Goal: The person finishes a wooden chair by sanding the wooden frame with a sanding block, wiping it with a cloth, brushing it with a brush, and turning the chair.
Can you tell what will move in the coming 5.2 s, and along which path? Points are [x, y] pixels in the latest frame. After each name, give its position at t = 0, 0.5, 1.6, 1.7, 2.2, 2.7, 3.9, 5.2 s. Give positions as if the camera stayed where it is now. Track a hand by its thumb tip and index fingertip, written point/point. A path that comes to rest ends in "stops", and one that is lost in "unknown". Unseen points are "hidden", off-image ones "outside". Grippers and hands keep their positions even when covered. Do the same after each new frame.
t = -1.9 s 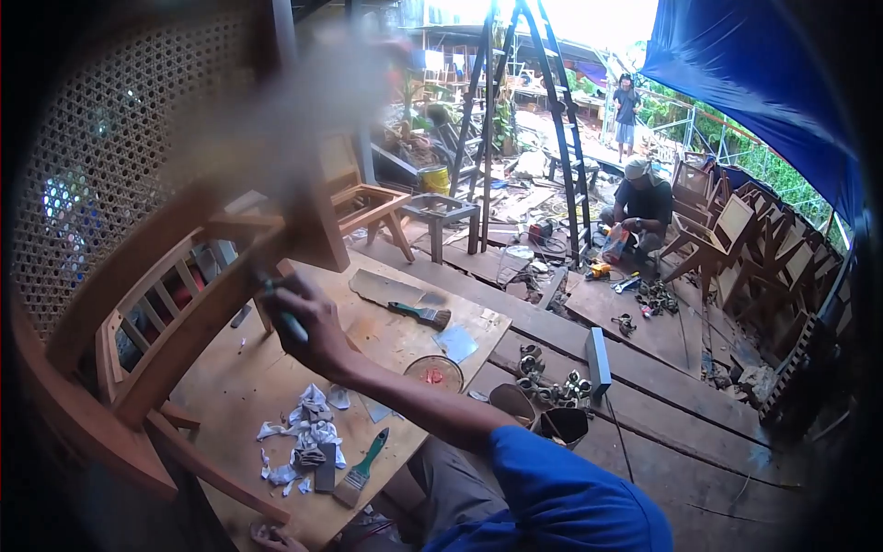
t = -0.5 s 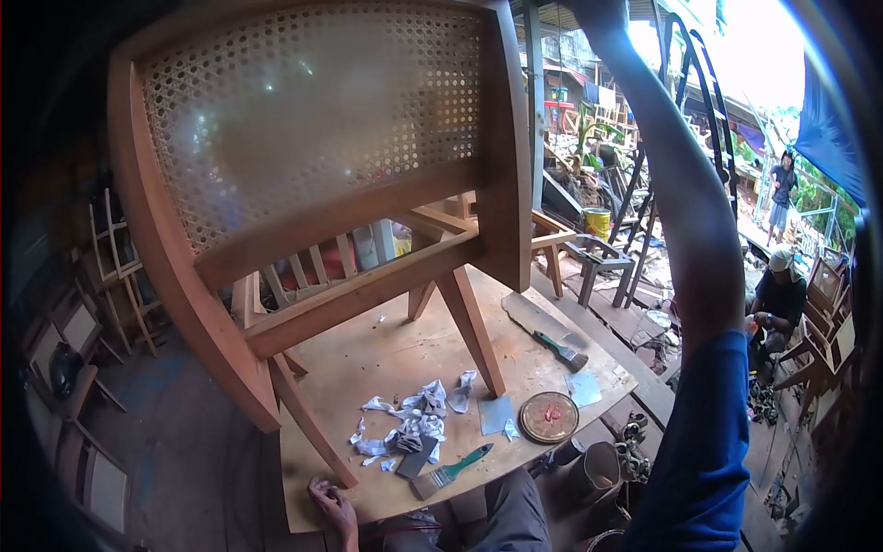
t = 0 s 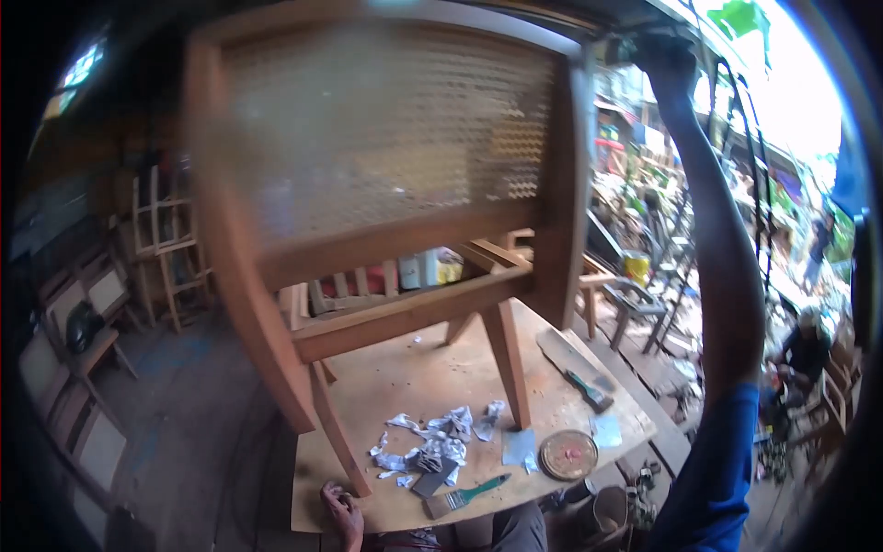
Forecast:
green-handled paintbrush: [637, 48] hidden [575, 367] [531, 371] [508, 340] [520, 376] [385, 390] [395, 317]
right hand: [629, 35]/[640, 37] [576, 24]/[572, 24] [556, 367]/[559, 362] [525, 388]/[520, 378] [489, 373]/[494, 366] [522, 373]/[518, 348] [369, 386]/[362, 382] [358, 316]/[342, 314]

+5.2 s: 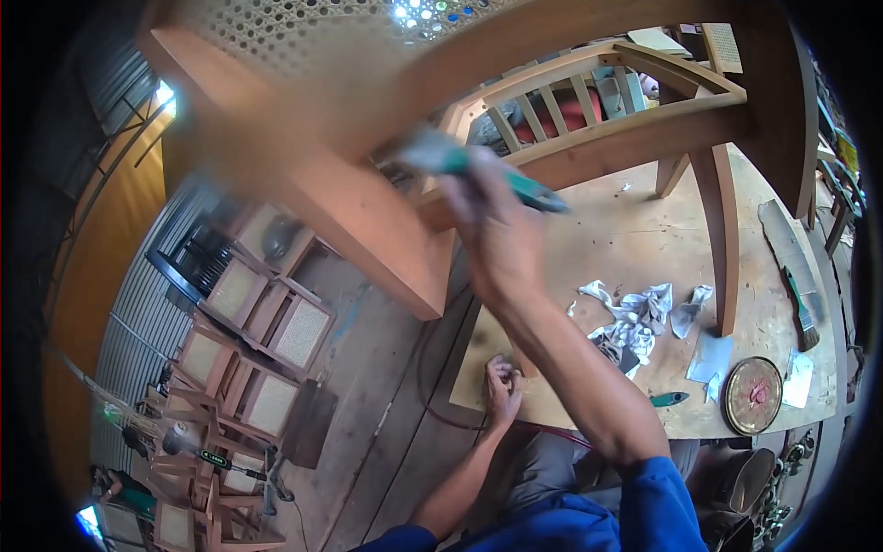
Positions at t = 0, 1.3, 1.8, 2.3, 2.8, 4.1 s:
wooden chair with cane back: [497, 117] [497, 117] [497, 117] [497, 117] [517, 118] [488, 105]
green-handled paintbrush: [480, 168] [371, 294] [673, 355] [651, 373] stops
left hand: [515, 374]/[500, 358] [511, 373]/[494, 360] [512, 373]/[497, 358] [506, 368]/[491, 355] [442, 224]/[456, 214] [412, 154]/[441, 138]
right hand: [470, 168]/[452, 169] [386, 302]/[335, 284] [685, 358]/[671, 360] [619, 380]/[608, 372] [438, 353]/[446, 316] [428, 361]/[434, 311]

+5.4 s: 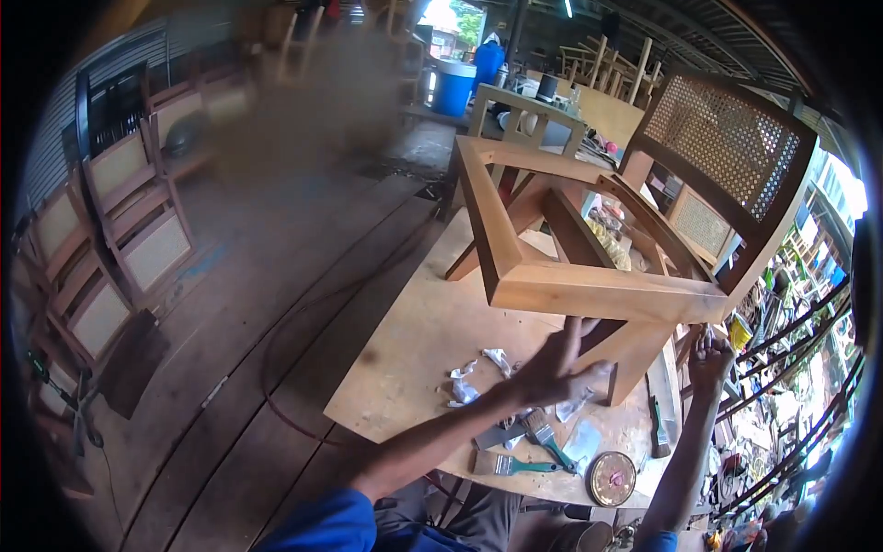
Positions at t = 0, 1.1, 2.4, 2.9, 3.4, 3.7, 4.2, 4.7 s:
wooden chair with cane back: [621, 241] [610, 271] [589, 314] [626, 370] [637, 372] [605, 317] [567, 289] [561, 281]
green-handled paintbrush: [512, 465] [512, 465] [573, 497] [627, 497] [592, 427] [593, 447] stops
left hand: [598, 354]/[574, 300] [539, 192]/[512, 192] [606, 424]/[623, 384] [478, 315]/[482, 270] [517, 343]/[601, 296] [540, 261]/[610, 190] [543, 232]/[603, 160] [546, 222]/[600, 145]
right hand: [715, 341]/[710, 331] [624, 398]/[612, 366] [584, 517]/[586, 510] [619, 516]/[630, 500] [595, 463]/[604, 450] [633, 496]/[632, 489] [532, 453]/[533, 447] [568, 398]/[564, 392]

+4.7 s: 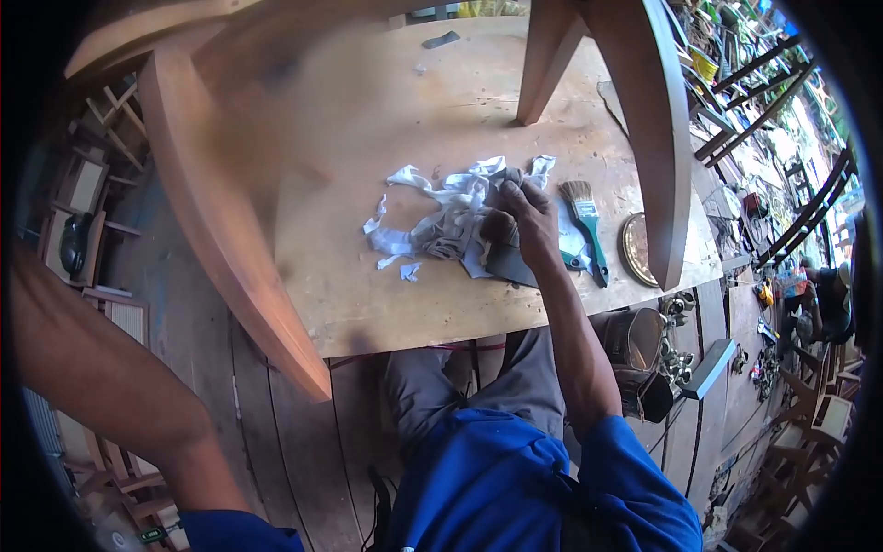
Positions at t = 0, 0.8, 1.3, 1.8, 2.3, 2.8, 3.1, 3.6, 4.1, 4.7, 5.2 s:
wooden chair with cane back: [359, 41] [498, 29] [423, 48] outside outside outside outside outside outside outside outside
small scrap of white cloth: [508, 186] [657, 337] [637, 326] [635, 331] [638, 333] [630, 336] [638, 333] [634, 331] [641, 330] [640, 328] [648, 330]
right hand: [509, 185]/[501, 178] [656, 336]/[657, 336] [630, 323]/[629, 324] [638, 327]/[635, 330] [636, 334]/[638, 332] [634, 335]/[632, 336] [637, 334]/[637, 334] [630, 332]/[634, 329] [640, 326]/[640, 328] [647, 321]/[643, 317] [652, 324]/[645, 328]

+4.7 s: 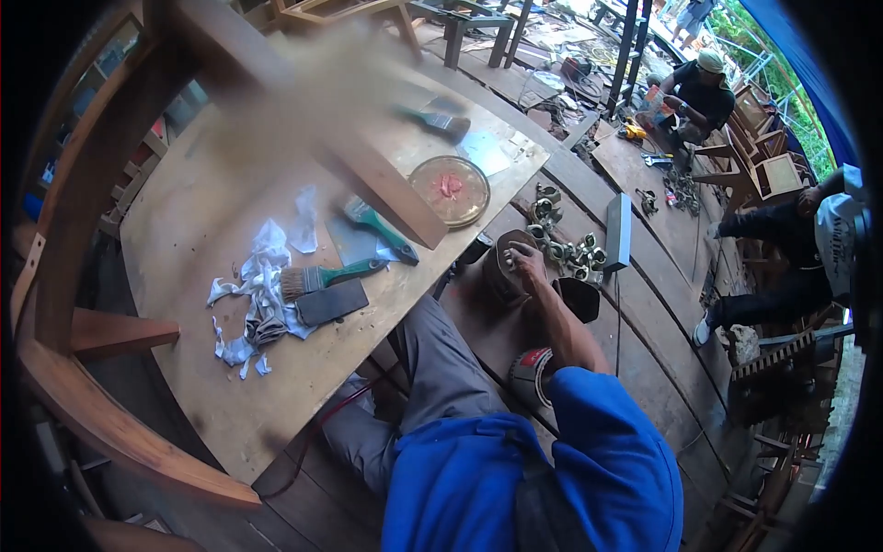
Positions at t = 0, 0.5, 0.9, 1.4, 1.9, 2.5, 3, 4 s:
wooden chair with cane back: [117, 138] [109, 152] [98, 143] [64, 279] [46, 289] [62, 177] [66, 148] [30, 302]
green-handled paintbrush: [328, 276] [328, 276] [328, 276] [328, 276] [328, 276] [328, 276] [328, 276] [328, 320]
small scrap of white cloth: [509, 257] [520, 251] [518, 260] [507, 284] [245, 347] [246, 302] [257, 302] hidden
right hand: [511, 246]/[506, 244] [518, 244]/[517, 251] [518, 262]/[516, 261] [500, 279]/[498, 292] [244, 352]/[248, 338] [252, 316]/[251, 300] [265, 318]/[268, 309] [376, 320]/[358, 313]

